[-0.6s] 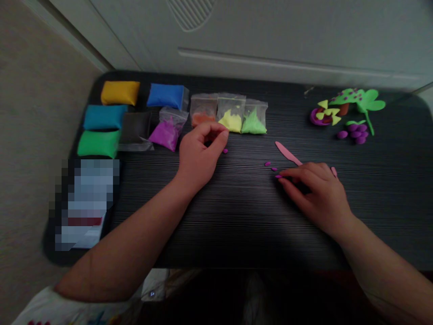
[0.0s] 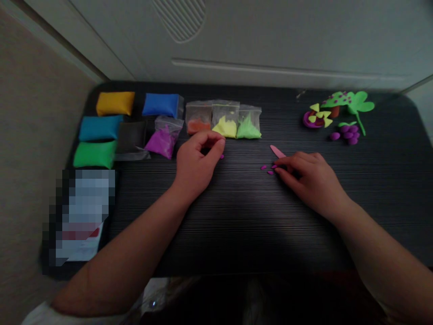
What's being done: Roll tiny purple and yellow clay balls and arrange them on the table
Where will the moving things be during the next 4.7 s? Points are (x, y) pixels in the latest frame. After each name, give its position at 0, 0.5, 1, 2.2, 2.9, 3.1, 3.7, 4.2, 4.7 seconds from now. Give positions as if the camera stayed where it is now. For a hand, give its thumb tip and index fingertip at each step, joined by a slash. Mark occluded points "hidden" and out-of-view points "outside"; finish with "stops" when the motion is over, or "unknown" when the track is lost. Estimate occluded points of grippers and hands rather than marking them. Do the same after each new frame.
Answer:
small purple clay ball: (222, 156) (222, 156) hidden hidden (281, 182) (280, 182) (281, 180) (274, 192) (260, 182)
left hand: (224, 142)/(225, 142) (228, 165)/(229, 151) (237, 161)/(227, 162) (238, 153)/(243, 159) (238, 154)/(242, 161) (239, 156)/(242, 162) (240, 156)/(243, 164) (271, 192)/(278, 195) (267, 193)/(269, 188)
right hand: (279, 172)/(276, 166) (289, 169)/(282, 163) (291, 171)/(283, 165) (273, 209)/(267, 201) (283, 192)/(282, 187) (285, 189)/(284, 184) (287, 191)/(279, 184) (275, 203)/(277, 197) (276, 202)/(278, 188)

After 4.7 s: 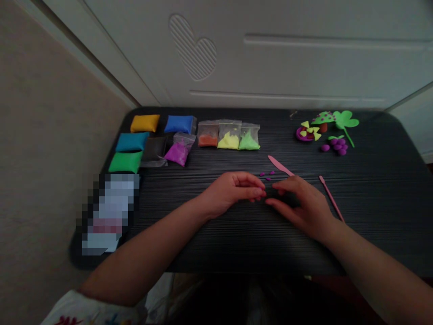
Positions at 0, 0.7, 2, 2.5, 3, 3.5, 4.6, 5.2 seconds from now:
small purple clay ball: (259, 187) (242, 176) hidden hidden hidden (257, 181) hidden hidden
left hand: (263, 193)/(265, 190) (253, 181)/(244, 177) (259, 178)/(257, 171) (257, 180)/(260, 183) (262, 185)/(265, 188) (255, 177)/(260, 178) (246, 172)/(252, 168) (241, 168)/(248, 174)
right hand: (272, 204)/(273, 190) (280, 194)/(275, 180) (282, 168)/(280, 152) (259, 195)/(253, 180) (260, 195)/(258, 185) (263, 194)/(263, 181) (273, 188)/(270, 177) (272, 187)/(269, 176)

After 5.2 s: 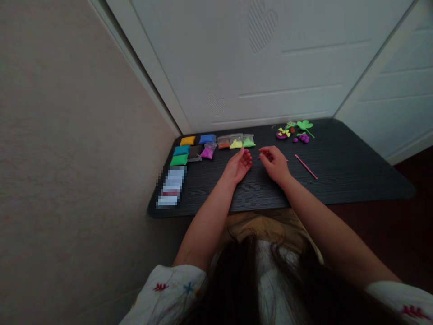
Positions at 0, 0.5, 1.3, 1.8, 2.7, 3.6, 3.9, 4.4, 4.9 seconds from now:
left hand: (243, 148)/(248, 152) (248, 152)/(249, 150) (243, 148)/(246, 155) (249, 154)/(248, 150) (244, 151)/(247, 153) (240, 151)/(240, 156) (238, 151)/(244, 151) stops

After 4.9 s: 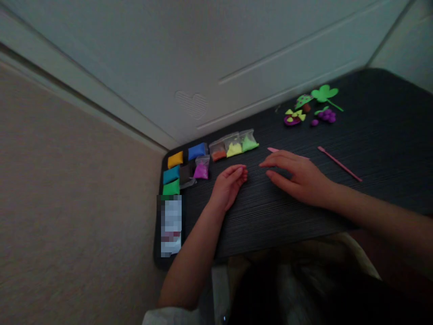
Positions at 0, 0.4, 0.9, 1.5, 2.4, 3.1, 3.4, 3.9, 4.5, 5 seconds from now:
small purple clay ball: (233, 167) (225, 167) (242, 158) (263, 160) (267, 163) (270, 164) (267, 163) (261, 159) (265, 163) (265, 164)
left hand: (242, 170)/(245, 166) (225, 171)/(229, 169) (240, 157)/(246, 161) (263, 161)/(270, 160) (265, 162)/(273, 167) (268, 166)/(274, 164) (267, 164)/(270, 162) (260, 159)/(264, 166) (266, 165)/(270, 158) (263, 162)/(266, 164)
right hand: (271, 175)/(261, 168) (282, 142)/(273, 137) (284, 146)/(276, 142) (280, 160)/(270, 154) (275, 169)/(265, 163) (275, 169)/(266, 162) (276, 170)/(267, 159) (277, 166)/(270, 155) stops

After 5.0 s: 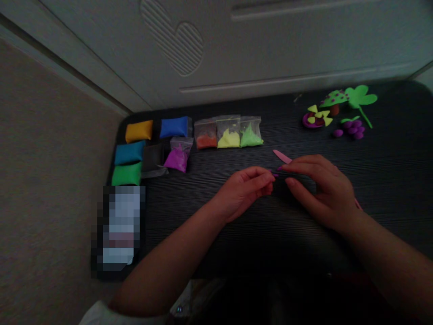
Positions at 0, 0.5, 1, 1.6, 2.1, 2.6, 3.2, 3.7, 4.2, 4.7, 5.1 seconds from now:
small purple clay ball: (273, 180) (274, 182) (267, 176) (271, 177) (266, 177) (266, 177) (260, 172) (265, 178) (270, 181) (262, 172) (268, 176)
left hand: (272, 177)/(274, 181) (275, 185)/(278, 179) (267, 172)/(275, 179) (270, 179)/(279, 175) (268, 178)/(266, 178) (267, 182)/(275, 173) (259, 165)/(263, 181) (265, 180)/(266, 176) (270, 186)/(269, 178) (260, 166)/(265, 181) (270, 181)/(271, 174)

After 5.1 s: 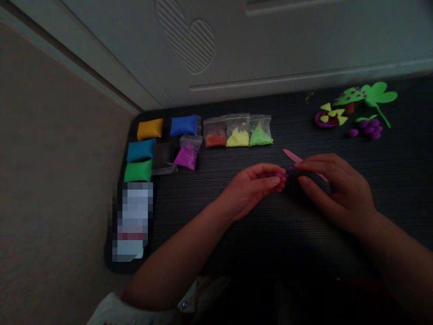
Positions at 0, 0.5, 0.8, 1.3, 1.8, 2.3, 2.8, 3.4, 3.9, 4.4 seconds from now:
small purple clay ball: (279, 176) (272, 170) (278, 171) hidden hidden hidden (281, 178) (280, 177) (281, 189) (274, 189)
left hand: (282, 181)/(283, 174) (269, 164)/(276, 178) (277, 174)/(286, 172) (288, 185)/(295, 184) (289, 186)/(295, 186) (281, 174)/(284, 187) (282, 179)/(290, 173) (280, 171)/(285, 185) (246, 149)/(258, 156) (238, 144)/(250, 155)
right hand: (303, 184)/(295, 168) (302, 184)/(295, 168) (302, 184)/(296, 168) (292, 192)/(285, 176) (293, 192)/(285, 178) (296, 190)/(289, 175) (299, 188)/(290, 172) (295, 192)/(288, 175) (286, 198)/(279, 187) (277, 197)/(275, 183)

